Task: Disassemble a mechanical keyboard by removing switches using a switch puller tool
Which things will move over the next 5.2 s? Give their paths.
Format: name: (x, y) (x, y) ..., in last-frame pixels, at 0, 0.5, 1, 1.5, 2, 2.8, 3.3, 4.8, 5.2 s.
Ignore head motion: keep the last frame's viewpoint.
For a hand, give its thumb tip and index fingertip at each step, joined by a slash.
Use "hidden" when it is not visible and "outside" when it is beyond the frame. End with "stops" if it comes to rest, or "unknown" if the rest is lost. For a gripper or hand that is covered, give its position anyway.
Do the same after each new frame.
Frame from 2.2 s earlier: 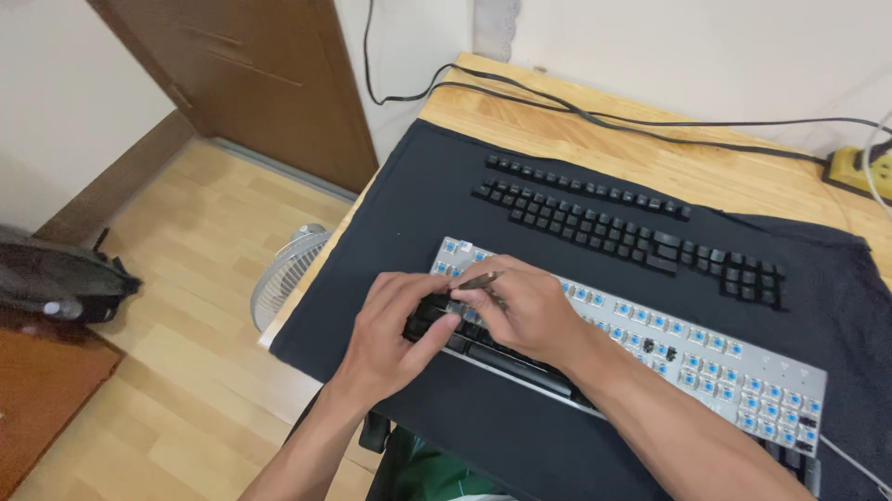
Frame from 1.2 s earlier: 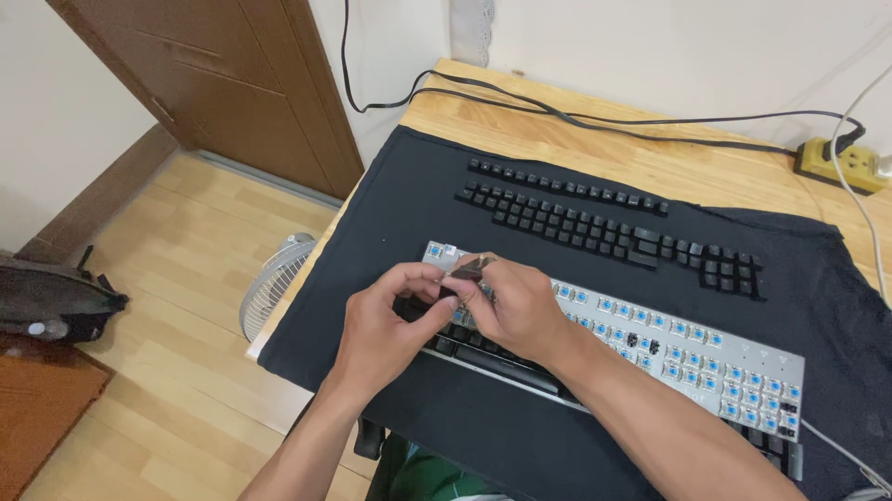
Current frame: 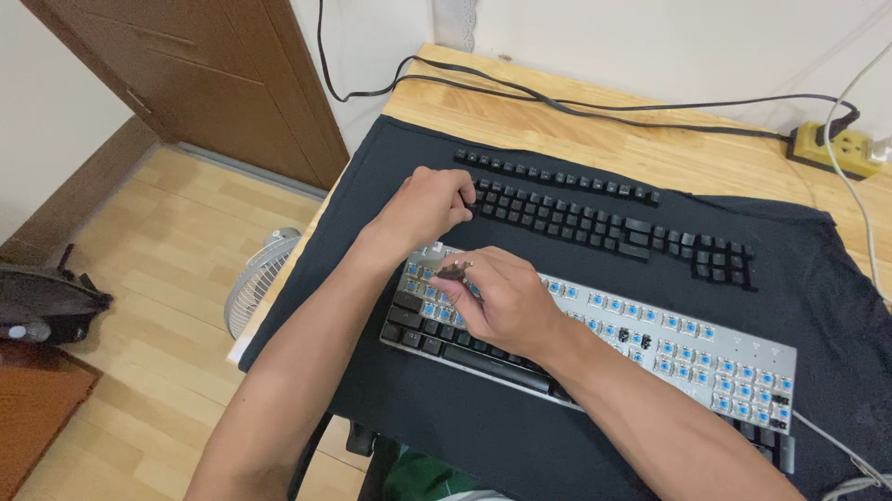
wire keycap puller: (452, 273) (454, 243) (477, 235) (488, 236) stops
black Caps Lock keycap: (407, 301) (407, 301) (407, 301) (399, 298) (396, 299) (395, 291) (398, 244) (445, 201) (445, 201)
left hand: (464, 215)/(468, 202) (460, 207)/(462, 192) (386, 280)/(387, 265) (384, 305)/(383, 282) (385, 310)/(389, 292) (395, 301)/(398, 272) (392, 254)/(394, 228) (415, 224)/(419, 203) (382, 321)/(383, 294)
right hand: (438, 276)/(441, 275) (451, 260)/(455, 250) (491, 242)/(485, 235) (410, 312)/(414, 293) (408, 314)/(422, 297) (406, 295)/(426, 296) (446, 248)/(443, 241) (506, 241)/(503, 227) (407, 326)/(411, 306)

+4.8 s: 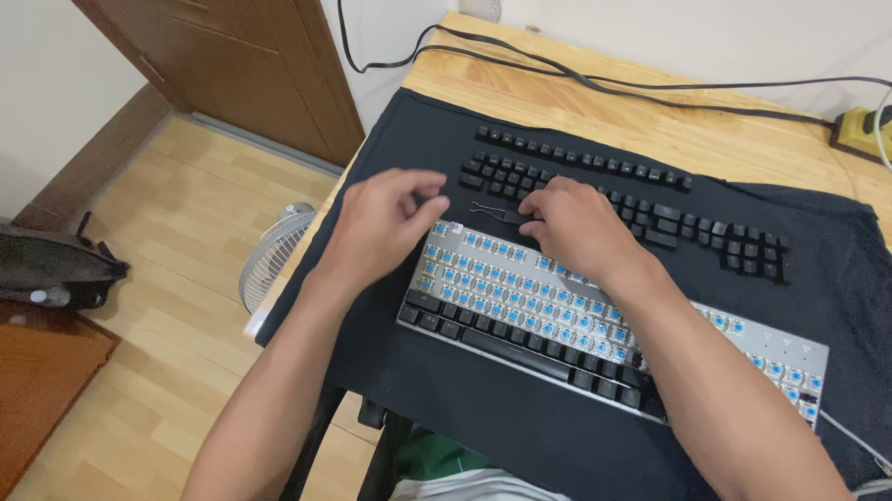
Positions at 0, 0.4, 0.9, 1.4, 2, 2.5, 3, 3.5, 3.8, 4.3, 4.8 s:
wire keycap puller: (511, 217) (511, 217) (511, 217) (511, 217) (511, 217) (511, 217) (509, 216) (516, 234) (517, 235) (527, 200) (476, 264)
long black Shift keycap: (422, 301) (421, 300) (419, 302) (418, 301) (418, 301) (423, 287) (448, 180) (463, 193) stops
left hand: (440, 206)/(444, 183) (404, 304)/(405, 276) (404, 310)/(401, 290) (399, 308)/(401, 298) (400, 307)/(400, 295) (416, 288)/(432, 265) (438, 188)/(441, 167) (448, 196)/(454, 178) (452, 201)/(448, 179) (444, 190)/(435, 170) (474, 342)/(447, 280)
right hand: (531, 225)/(528, 211) (430, 311)/(433, 290) (428, 322)/(441, 292) (429, 326)/(446, 299) (423, 327)/(447, 296) (434, 296)/(451, 286) (520, 228)/(520, 217) (537, 239)/(533, 226) (537, 240)/(534, 231) (530, 223)/(528, 204) (466, 282)/(477, 264)

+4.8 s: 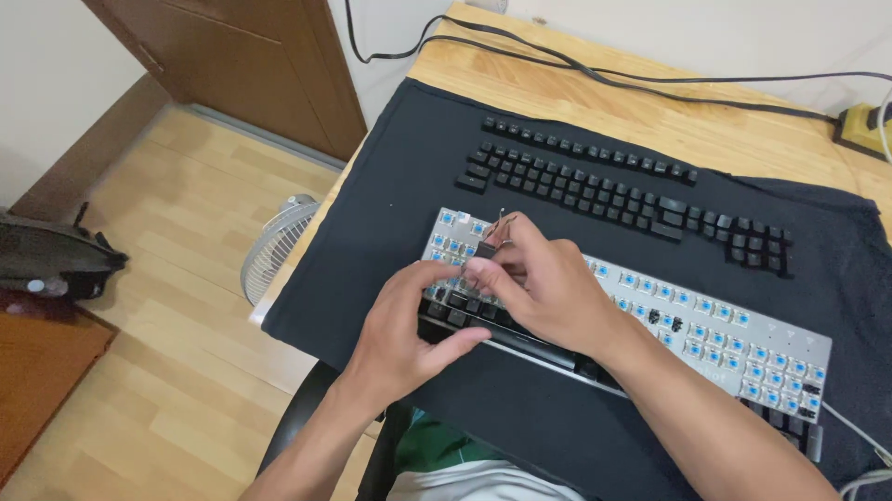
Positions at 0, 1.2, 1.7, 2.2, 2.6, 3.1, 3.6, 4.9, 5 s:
wire keycap puller: (486, 249) (454, 302) (455, 304) (470, 301) (470, 298) (463, 297) (469, 286) (496, 288) (496, 287)
small black keycap: (456, 301) (456, 301) (456, 301) (447, 312) (445, 311) (442, 310) (453, 302) (492, 187) (492, 186)
left hand: (482, 328)/(456, 266) (473, 340)/(446, 289) (474, 338)/(451, 291) (459, 319)/(453, 288) (457, 321)/(449, 300) (456, 318)/(448, 301) (450, 310)/(444, 284) (491, 196)/(500, 185) (491, 195)/(499, 185)
right hand: (475, 267)/(486, 250) (461, 299)/(452, 297) (465, 296)/(453, 296) (462, 304)/(455, 297) (459, 304)/(455, 303) (456, 305)/(455, 302) (461, 297)/(462, 287) (481, 293)/(487, 303) (479, 293)/(486, 302)

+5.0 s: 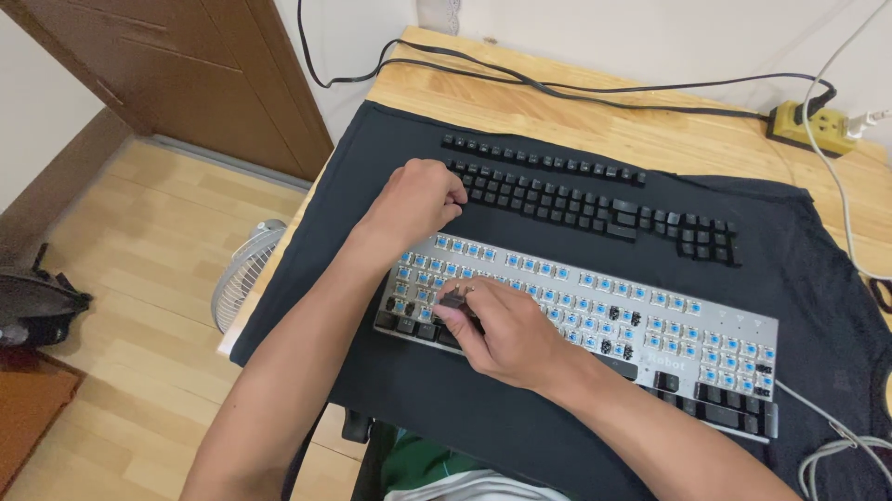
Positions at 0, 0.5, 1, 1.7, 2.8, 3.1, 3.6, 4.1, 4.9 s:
wire keycap puller: (454, 298) (485, 266) (464, 273) (437, 311) (439, 323) (458, 310) (455, 318) (449, 317) (454, 306)
small black keycap: hidden (433, 322) (433, 322) (433, 322) (433, 322) (433, 322) (431, 319) (425, 325) (427, 232)
left hand: (451, 209)/(459, 199) (448, 182)/(452, 173) (439, 320)/(434, 293) (456, 353)/(432, 305) (452, 354)/(432, 304) (449, 356)/(430, 303) (439, 328)/(431, 311) (442, 332)/(427, 321) (426, 236)/(430, 220)
right hand: (439, 305)/(447, 313) (461, 289)/(464, 268) (450, 283)/(447, 285) (432, 321)/(433, 315) (444, 315)/(438, 315) (444, 317)/(439, 304) (436, 323)/(434, 311) (435, 322)/(435, 316) (439, 305)/(432, 300)

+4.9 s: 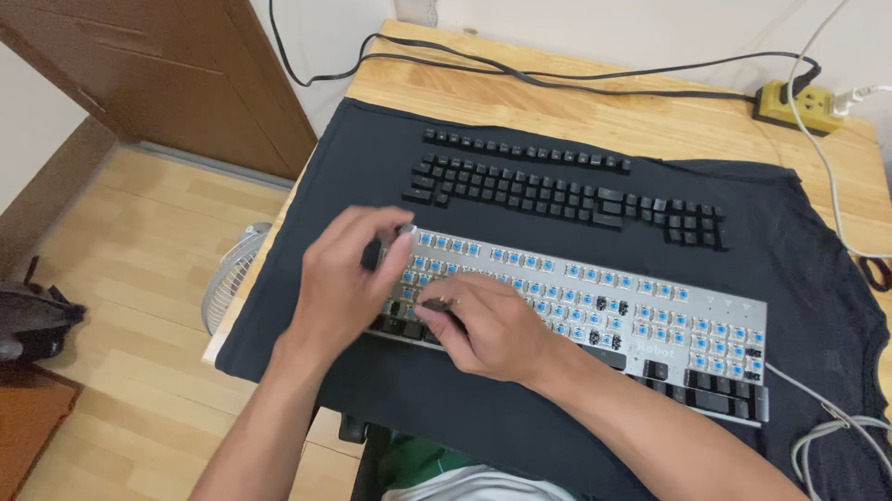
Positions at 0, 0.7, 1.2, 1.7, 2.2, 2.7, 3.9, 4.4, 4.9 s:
wire keycap puller: (436, 305) (438, 311) (442, 305) (500, 282) (472, 285) (452, 319) (451, 327) stops
small black keycap: (404, 231) hidden hidden (455, 203) stops
left hand: (406, 235)/(409, 218) (456, 213)/(459, 200) (457, 194)/(461, 189) (453, 336)/(450, 308) (447, 351)/(436, 323) (445, 351)/(432, 320) stops
right hand: (421, 305)/(414, 300) (426, 314)/(415, 304) (427, 310)/(420, 302) (483, 297)/(475, 288) (462, 302)/(457, 296) (441, 325)/(432, 321) (450, 318)/(443, 319) (446, 322)/(440, 322) (444, 326)/(442, 320)

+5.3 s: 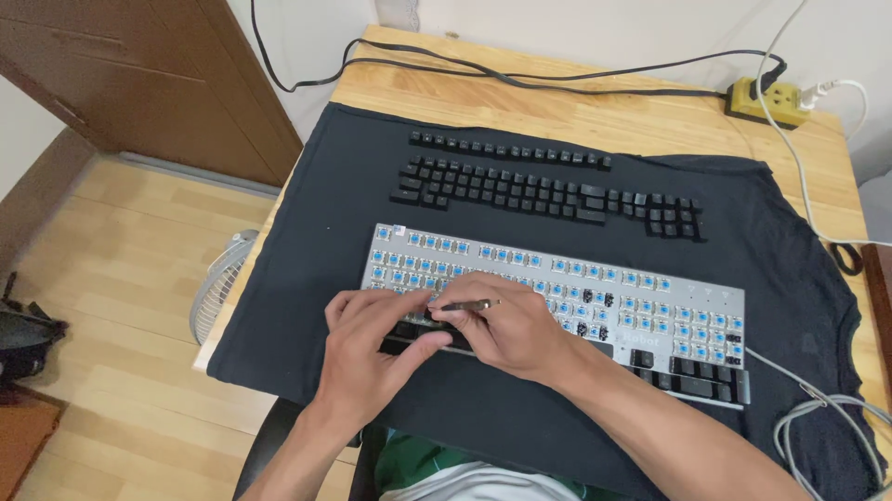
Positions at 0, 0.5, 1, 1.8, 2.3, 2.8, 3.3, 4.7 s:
wire keycap puller: (466, 305) (470, 298) (480, 274) (473, 281) (473, 280) (509, 261) (471, 290) (482, 308)
small black keycap: (432, 315) (437, 314) (443, 298) hidden hidden (456, 201) stops
left hand: (446, 341)/(429, 298) (451, 329)/(434, 306) (440, 306)/(440, 289) (457, 210)/(454, 194) (455, 200)/(456, 189) (480, 334)/(459, 296) (473, 354)/(440, 300) (476, 351)/(438, 298)
right hand: (445, 315)/(435, 303) (448, 310)/(441, 301) (461, 280)/(461, 281) (453, 284)/(470, 302) (454, 285)/(466, 296) (489, 280)/(483, 268) (458, 307)/(475, 314) (456, 314)/(451, 300)

